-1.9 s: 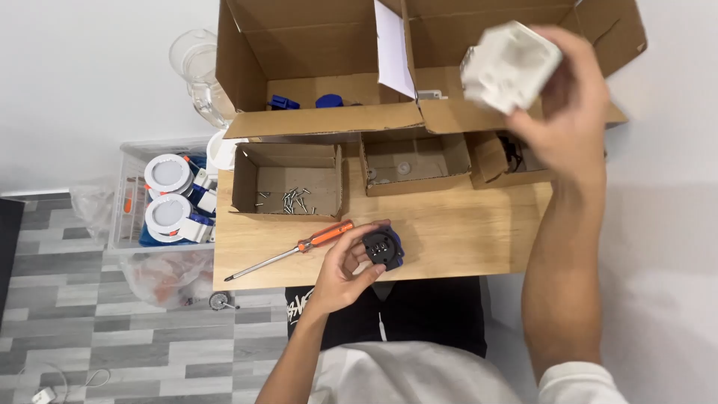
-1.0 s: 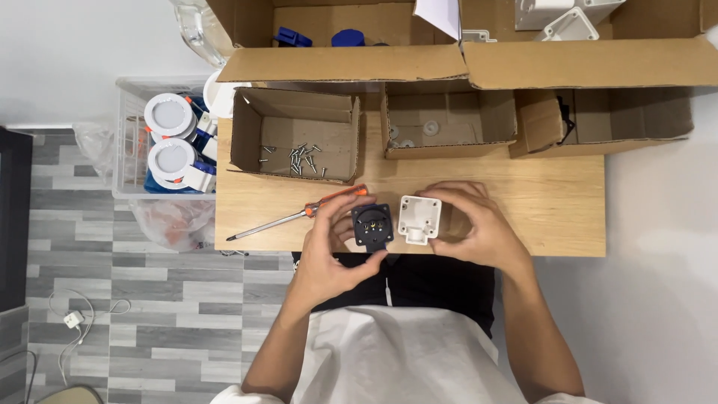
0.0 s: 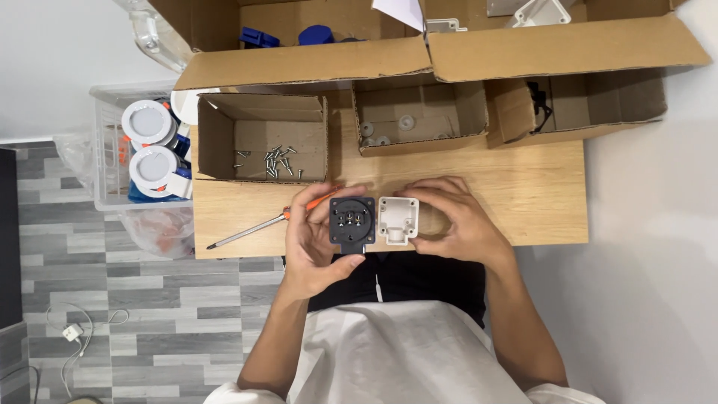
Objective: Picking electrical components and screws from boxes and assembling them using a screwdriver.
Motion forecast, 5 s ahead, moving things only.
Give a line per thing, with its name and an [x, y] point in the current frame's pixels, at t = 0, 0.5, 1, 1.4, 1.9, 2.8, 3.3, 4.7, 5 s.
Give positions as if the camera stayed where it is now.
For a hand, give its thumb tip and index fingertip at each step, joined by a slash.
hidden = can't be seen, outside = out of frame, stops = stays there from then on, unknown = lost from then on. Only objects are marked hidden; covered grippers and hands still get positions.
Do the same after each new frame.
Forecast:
white plastic socket housing: [397, 219] [406, 218] [412, 220] [413, 221] [411, 219] [385, 227] stops
blue and black lidded socket: [352, 222] [379, 230] [398, 221] [399, 219] [399, 218] [399, 220] [399, 222] [386, 235] [387, 240]
small round white plastic cap: [406, 122] [406, 122] [406, 122] [406, 122] [406, 122] [403, 115] [402, 111] [418, 241] [417, 243]
left hand: [366, 262]/[330, 184] [392, 269]/[373, 200] [406, 251]/[407, 204] [408, 249]/[408, 205] [413, 253]/[410, 204] [406, 247]/[406, 206] [403, 246]/[404, 208] [402, 252]/[382, 217] [405, 253]/[381, 221]
right hand: [412, 241]/[404, 194] [411, 239]/[403, 194] [412, 240]/[405, 192] [412, 240]/[405, 191] [413, 239]/[403, 190] [393, 123]/[376, 124] [412, 121]/[399, 117] [417, 249]/[415, 235] [415, 245]/[414, 236]

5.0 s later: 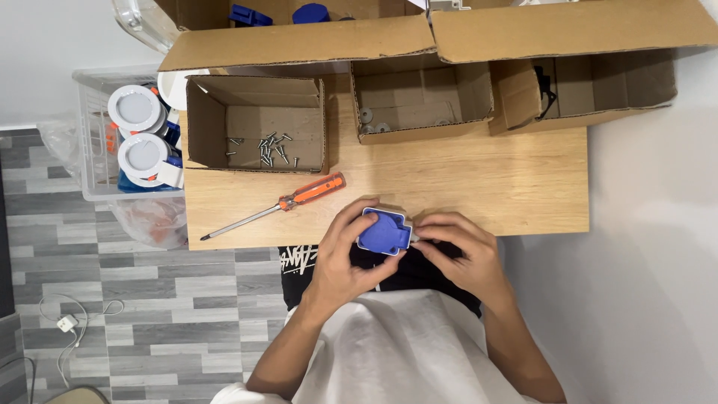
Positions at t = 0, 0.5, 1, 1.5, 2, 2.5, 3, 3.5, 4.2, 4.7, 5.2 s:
white plastic socket housing: [385, 223] [389, 220] [395, 227] [401, 221] [395, 215] [379, 214] stops
blue and black lidded socket: [384, 233] [383, 244] [393, 258] [401, 254] [392, 242] [383, 216] [377, 213] stops
orange-handled screwdriver: [283, 204] [283, 204] [283, 204] [283, 204] [283, 204] [283, 204] [281, 205] [292, 221] [375, 162] [335, 139] [355, 142]
left hand: [402, 247]/[377, 214] [400, 251]/[378, 225] [403, 256]/[389, 249] [408, 251]/[400, 248] [407, 250]/[383, 233] [393, 227]/[376, 202] [332, 226]/[301, 196] [292, 230]/[294, 220] [351, 294]/[339, 291] [431, 306]/[433, 306] [422, 298]/[422, 293]
right hand: [413, 238]/[411, 229] [415, 239]/[413, 244] [422, 241]/[424, 230] [439, 209]/[430, 245] [428, 229]/[422, 222] [426, 207]/[423, 223] [428, 211]/[427, 223] [412, 247]/[420, 218] [457, 195]/[461, 187] [371, 149]/[361, 137] [407, 156]/[402, 144]

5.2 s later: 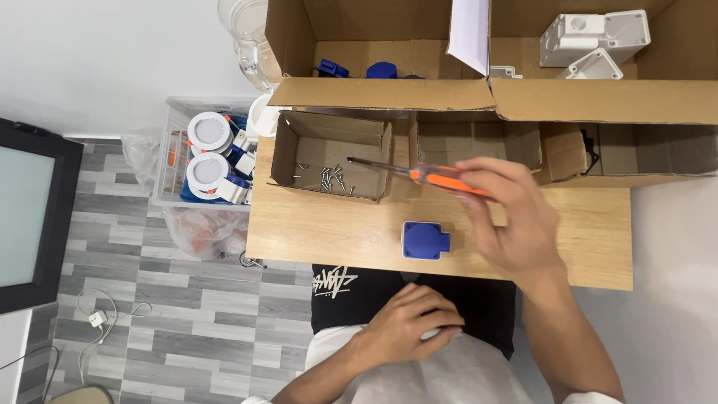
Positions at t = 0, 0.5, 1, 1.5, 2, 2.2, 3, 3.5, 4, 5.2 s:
orange-handled screwdriver: [415, 174] [466, 192] [504, 210] [508, 232] [511, 240] [509, 242] [547, 235] [482, 222] [497, 205] [484, 220]
small silver screw: [351, 159] [355, 161] [369, 197] [368, 228] [370, 230] [373, 231] [454, 245] [445, 240] hidden hidden
left hand: [460, 327]/[461, 322] [407, 284]/[403, 277] [354, 246]/[346, 224] [375, 232]/[369, 223] [374, 233]/[373, 223] [377, 235]/[375, 225] [450, 270]/[430, 216] [450, 272]/[438, 226] [448, 266]/[439, 221] [446, 266]/[438, 225]
right hand: [467, 189]/[465, 178] [543, 217]/[559, 208] [602, 221]/[614, 208] [606, 238]/[612, 225] [614, 256]/[621, 240] [608, 261]/[627, 242] [649, 229]/[685, 163] [509, 205]/[519, 159] [444, 213]/[484, 157] [455, 219]/[451, 170]

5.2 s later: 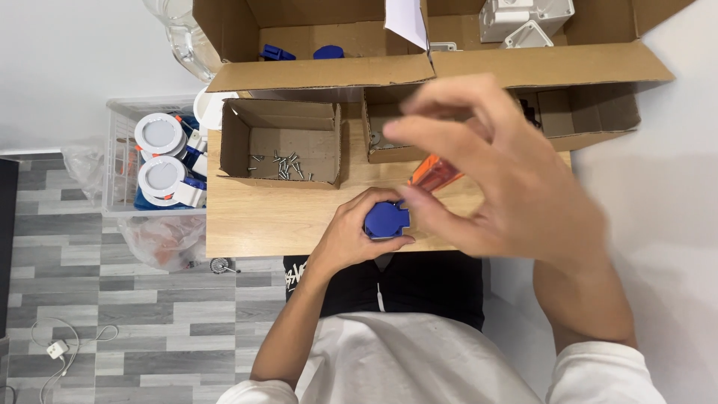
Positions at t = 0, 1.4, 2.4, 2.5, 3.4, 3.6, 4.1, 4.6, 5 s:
orange-handled screwdriver: [426, 177] [430, 197] [425, 185] [428, 188] [423, 193] [424, 184] [425, 192] [428, 190] [417, 193]
right hand: [402, 182]/[390, 131] [442, 210]/[406, 168] [433, 201]/[405, 141] [424, 203]/[414, 149] [439, 202]/[394, 162] [393, 206]/[398, 149] [375, 218]/[410, 156] [408, 209]/[403, 152] [372, 214]/[389, 156]

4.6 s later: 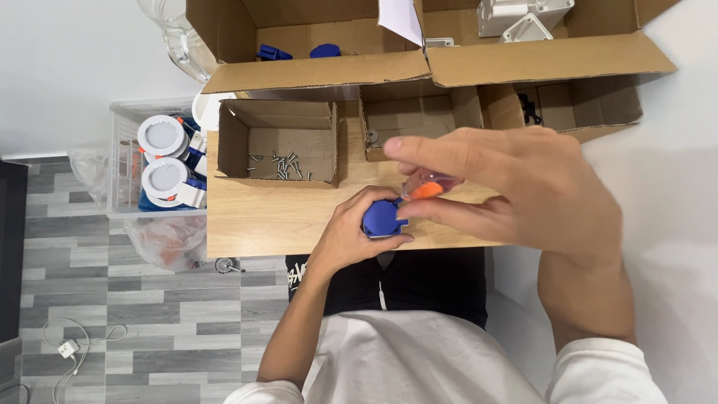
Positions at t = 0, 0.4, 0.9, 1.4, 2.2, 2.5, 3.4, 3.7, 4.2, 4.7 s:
orange-handled screwdriver: [422, 187] [410, 190] [414, 190] [413, 176] [351, 142] [320, 140] [309, 159] [306, 168] [368, 177] [411, 223]
small silver screw: hidden hidden hidden hidden hidden hidden hidden hidden [261, 162] [283, 200]
left hand: [411, 241]/[397, 201] [411, 239]/[401, 202] [413, 241]/[397, 200] [415, 234]/[394, 200] [413, 237]/[396, 198] [411, 230]/[391, 191] [408, 242]/[392, 196] [411, 248]/[391, 194] [378, 241]/[355, 211] [304, 179]/[281, 156]
right hand: [403, 207]/[395, 150] [366, 212]/[381, 154] [416, 192]/[392, 172] [386, 193]/[419, 135] [390, 167]/[418, 160] [350, 154]/[355, 153] [325, 168]/[354, 158] [325, 172]/[347, 162] [403, 193]/[450, 190] [447, 239]/[506, 245]

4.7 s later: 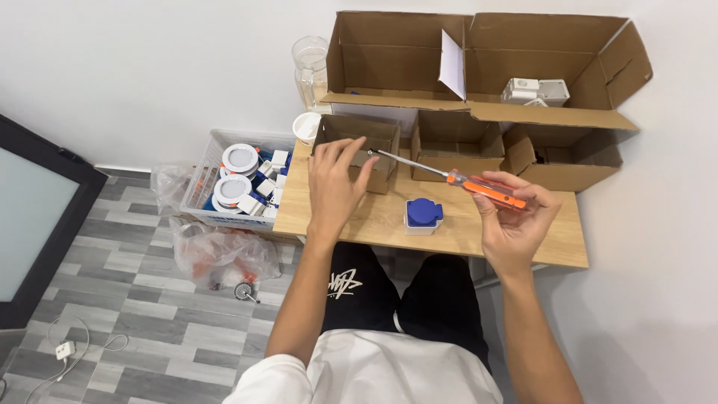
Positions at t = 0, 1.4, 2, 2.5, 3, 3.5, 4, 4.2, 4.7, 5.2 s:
orange-handled screwdriver: [453, 177] [485, 212] [509, 208] [489, 190] [472, 188] [468, 184] [466, 190] [468, 188] [474, 177] [466, 182]
small silver screw: [371, 151] [382, 184] [404, 201] [440, 215] [439, 217] [433, 210] [436, 205] stops
left hand: [376, 159]/[365, 140] [381, 190]/[382, 182] [402, 208]/[405, 204] [420, 215]/[433, 204] [432, 235]/[437, 203] stops
right hand: [477, 191]/[518, 193] [522, 228]/[548, 222] [549, 216]/[590, 197] [511, 181]/[533, 146] [487, 178]/[496, 143] [485, 179]/[495, 141] [482, 191]/[491, 159] [481, 191]/[485, 156] [448, 170]/[481, 144] [477, 186]/[466, 142]

